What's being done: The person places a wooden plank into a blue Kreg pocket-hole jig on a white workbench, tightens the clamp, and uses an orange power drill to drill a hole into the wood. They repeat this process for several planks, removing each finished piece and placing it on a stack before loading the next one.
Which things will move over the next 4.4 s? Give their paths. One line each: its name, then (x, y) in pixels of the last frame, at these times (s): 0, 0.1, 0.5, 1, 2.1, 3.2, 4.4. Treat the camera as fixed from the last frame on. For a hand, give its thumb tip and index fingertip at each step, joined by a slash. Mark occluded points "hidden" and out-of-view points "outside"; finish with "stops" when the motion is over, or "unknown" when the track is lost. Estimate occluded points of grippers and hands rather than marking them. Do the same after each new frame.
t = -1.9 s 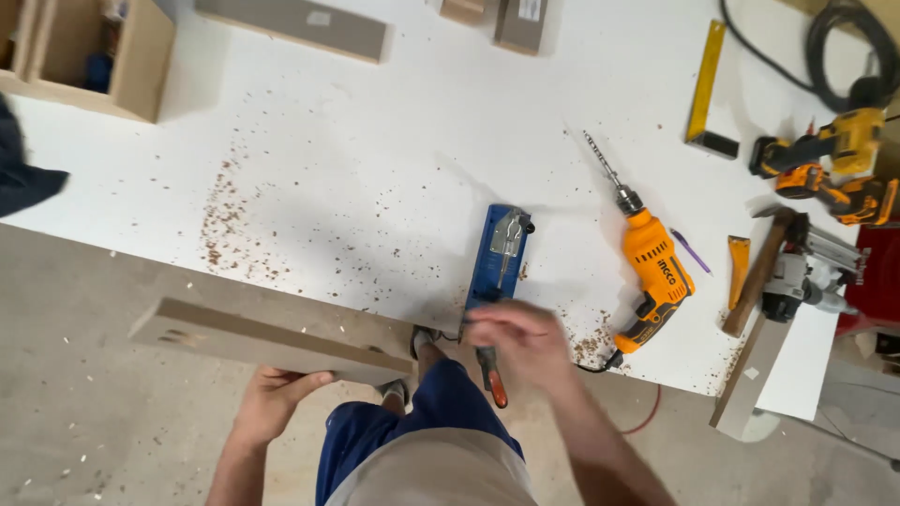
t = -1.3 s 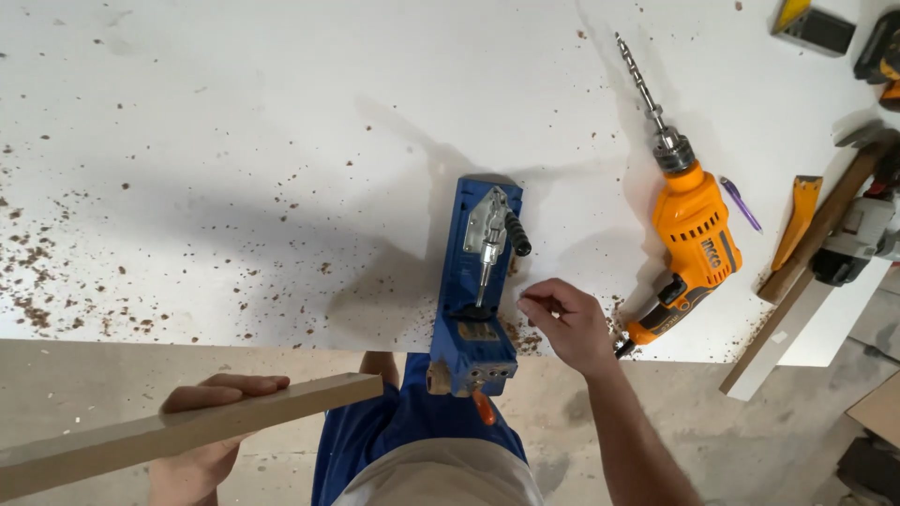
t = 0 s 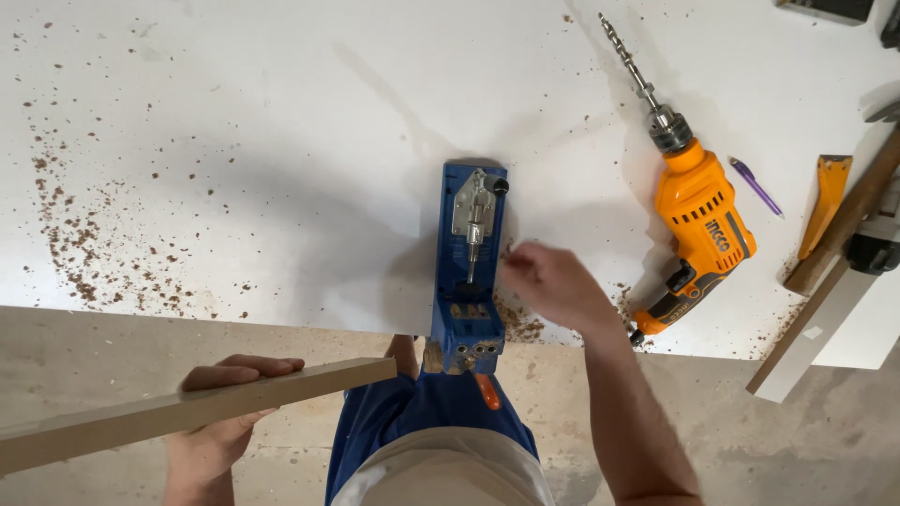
gray laminated wooden plank: (197, 409) (198, 410) (182, 415) (130, 484) (479, 309) (468, 310) (454, 336)
black-handled jig clamp lever: (498, 186) (498, 186) (498, 186) (498, 186) (498, 186) (498, 186) (490, 154)
left hand: (269, 405)/(250, 377) (261, 404)/(245, 378) (257, 410)/(234, 383) (244, 449)/(222, 421) (450, 357)/(455, 316) (453, 364)/(455, 314) (456, 360)/(458, 321)
right hand: (501, 267)/(504, 275) (479, 295)/(502, 319) (515, 300)/(523, 314) (366, 272)/(369, 276) (493, 355)/(487, 301) (504, 229)/(516, 171) (467, 118)/(459, 152)

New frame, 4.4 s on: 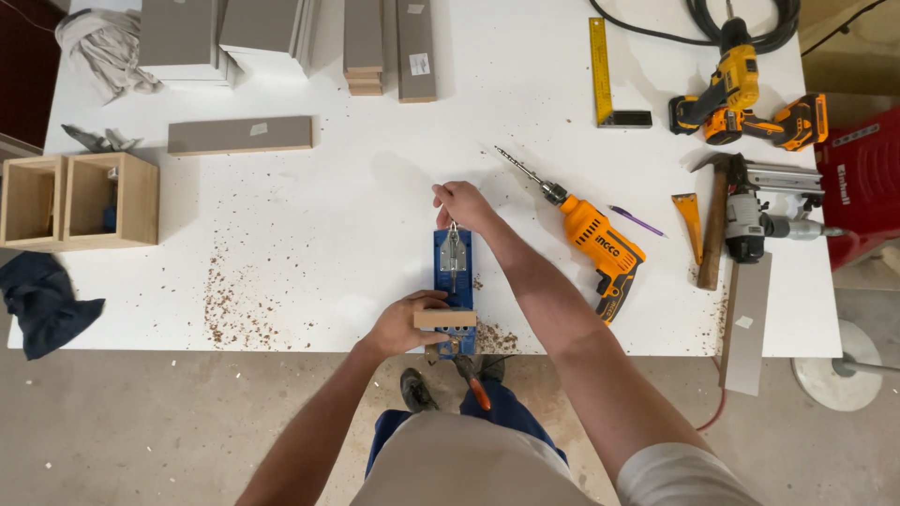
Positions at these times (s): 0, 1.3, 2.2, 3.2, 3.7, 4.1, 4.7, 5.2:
black-handled jig clamp lever: (451, 208) (451, 203) (452, 206) (454, 258) (456, 262) (454, 218) stops
right hand: (433, 189)/(434, 210) (436, 171)/(440, 205) (433, 175)/(437, 206) (418, 241)/(435, 248) (420, 257)/(434, 246) (448, 196)/(453, 201) (445, 285)/(454, 290) (408, 184)/(416, 224)

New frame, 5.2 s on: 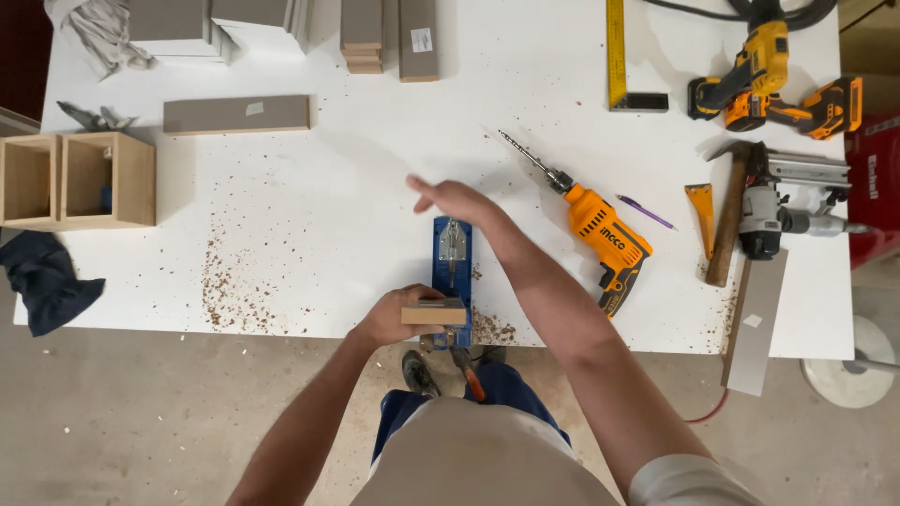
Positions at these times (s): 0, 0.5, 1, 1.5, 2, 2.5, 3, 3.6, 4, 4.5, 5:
gray laminated wooden plank: (433, 312) (452, 306) (448, 299) (429, 305) (439, 297) (468, 290) (474, 291) (480, 292) (479, 293) (484, 295) (487, 304)
orange corded power drill: (606, 231) (606, 231) (606, 231) (613, 227) (647, 286) outside (498, 505) (469, 466) (444, 449) (450, 437) (470, 418)
black-handled jig clamp lever: (453, 208) (448, 250) (456, 250) stops
left hand: (442, 330)/(442, 297) (446, 325)/(443, 293) (443, 328)/(442, 295) (455, 332)/(445, 296) (456, 342)/(436, 289) (452, 351)/(442, 296) stops
right hand: (406, 172)/(415, 212) (416, 247)/(430, 252) (503, 231)/(521, 214) (629, 265)/(610, 262) (663, 328)/(648, 327) outside outside outside outside/(524, 496) outside/(515, 487) (504, 503)/(528, 470)

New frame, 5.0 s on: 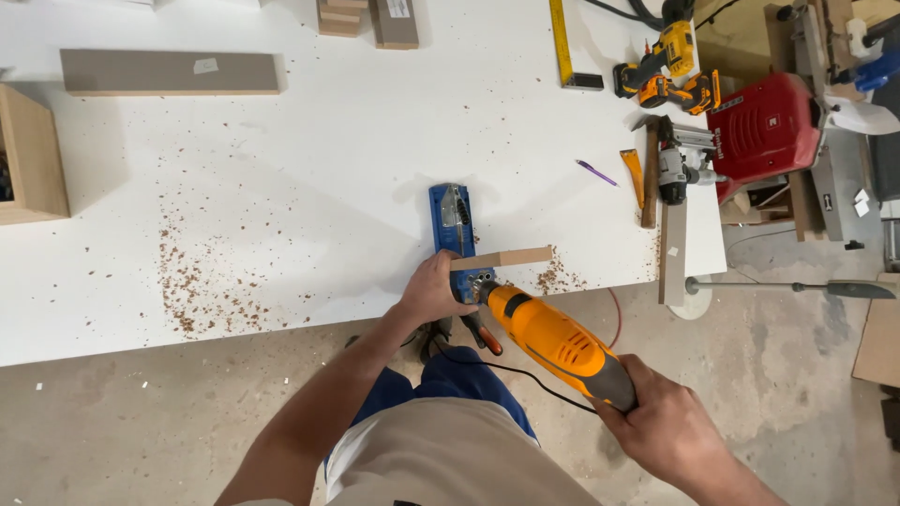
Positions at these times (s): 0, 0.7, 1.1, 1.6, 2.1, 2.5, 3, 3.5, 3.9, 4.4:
gray laminated wooden plank: (499, 259) (496, 252) (493, 247) (487, 244) (460, 256) (471, 257) (472, 256) (457, 263) (323, 328) (287, 454)
orange corded power drill: (555, 342) (546, 329) (626, 370) (661, 276) (569, 190) (569, 179) stops
black-handled jig clamp lever: (463, 211) (463, 211) (463, 211) (463, 211) (463, 211) (463, 211) (449, 207) (462, 168) (457, 163) (457, 163)
left hand: (477, 310)/(457, 260) (478, 309)/(456, 257) (478, 309)/(456, 258) (480, 304)/(457, 253) (500, 303)/(458, 258) (476, 262)/(463, 242) (481, 261)/(468, 245) (470, 270)/(463, 251) (300, 354)/(311, 333) (265, 446)/(276, 414)
right hand: (600, 401)/(609, 372) (587, 383)/(591, 354) (698, 446)/(703, 398) (676, 320)/(660, 308) (585, 219)/(570, 216) (588, 201)/(576, 221) (432, 214)/(432, 198) (462, 157)/(456, 134) (500, 191)/(463, 220) (378, 417)/(336, 445)

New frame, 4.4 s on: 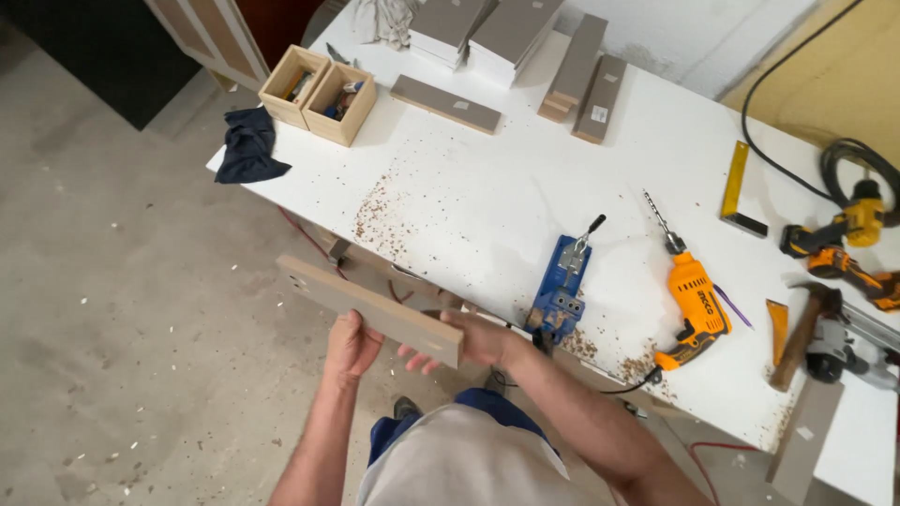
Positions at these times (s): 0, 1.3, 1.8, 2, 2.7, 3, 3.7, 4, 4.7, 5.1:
gray laminated wooden plank: (370, 309) (597, 98) stops
gray laminated wooden plank: (446, 104) (446, 104) (429, 96) (401, 96) (409, 258) (422, 262) (403, 234) (411, 241) (400, 237) (462, 211)
left hand: (357, 304)/(375, 295) (366, 320)/(352, 320) (371, 304)/(358, 305) (378, 274)/(372, 276) (416, 288)/(409, 262) (430, 278)/(428, 269) (415, 246)/(402, 249) (415, 245)/(409, 249) (401, 268)/(398, 255) (498, 243)/(497, 235)
right hand: (442, 312)/(399, 329) (601, 99)/(629, 102) (444, 120)/(456, 96) (427, 132)/(443, 96) (422, 325)/(435, 315) (468, 335)/(484, 348) (601, 318)/(597, 327) (587, 312)/(583, 319) (574, 299)/(570, 308) (588, 297)/(583, 306)

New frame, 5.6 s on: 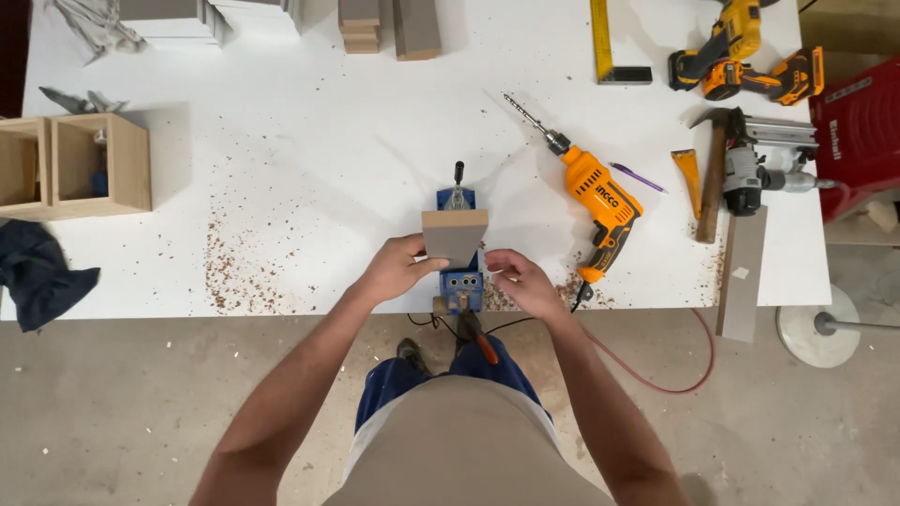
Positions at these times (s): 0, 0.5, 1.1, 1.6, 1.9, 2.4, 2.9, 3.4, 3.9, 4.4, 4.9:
gray laminated wooden plank: (454, 236) (461, 249) (459, 249) (459, 258) (461, 262) (458, 265) (451, 272) (451, 266) (469, 257) (480, 257) (484, 257)
orange corded power drill: (600, 193) (600, 193) (600, 193) (600, 193) (600, 193) (600, 193) (603, 189) (632, 216) (693, 439) (574, 423) (534, 393)
black-handled jig clamp lever: (458, 171) (458, 171) (458, 171) (456, 173) (453, 214) (461, 215) stops
left hand: (442, 262)/(447, 242) (449, 271)/(452, 250) (459, 290)/(453, 256) (460, 295)/(455, 259) (464, 294)/(457, 260) (461, 291)/(456, 261) (461, 295)/(458, 263) (460, 297)/(456, 264) (461, 322)/(449, 262) (462, 323)/(451, 267) (463, 324)/(452, 269)
right hand: (496, 277)/(488, 253) (475, 294)/(475, 258) (471, 289)/(472, 259) (451, 143)/(435, 172) (436, 208)/(434, 214) (449, 221)/(452, 193) (614, 225)/(596, 231) (634, 254)/(621, 258) outside outside/(643, 483) (574, 475)/(606, 415)

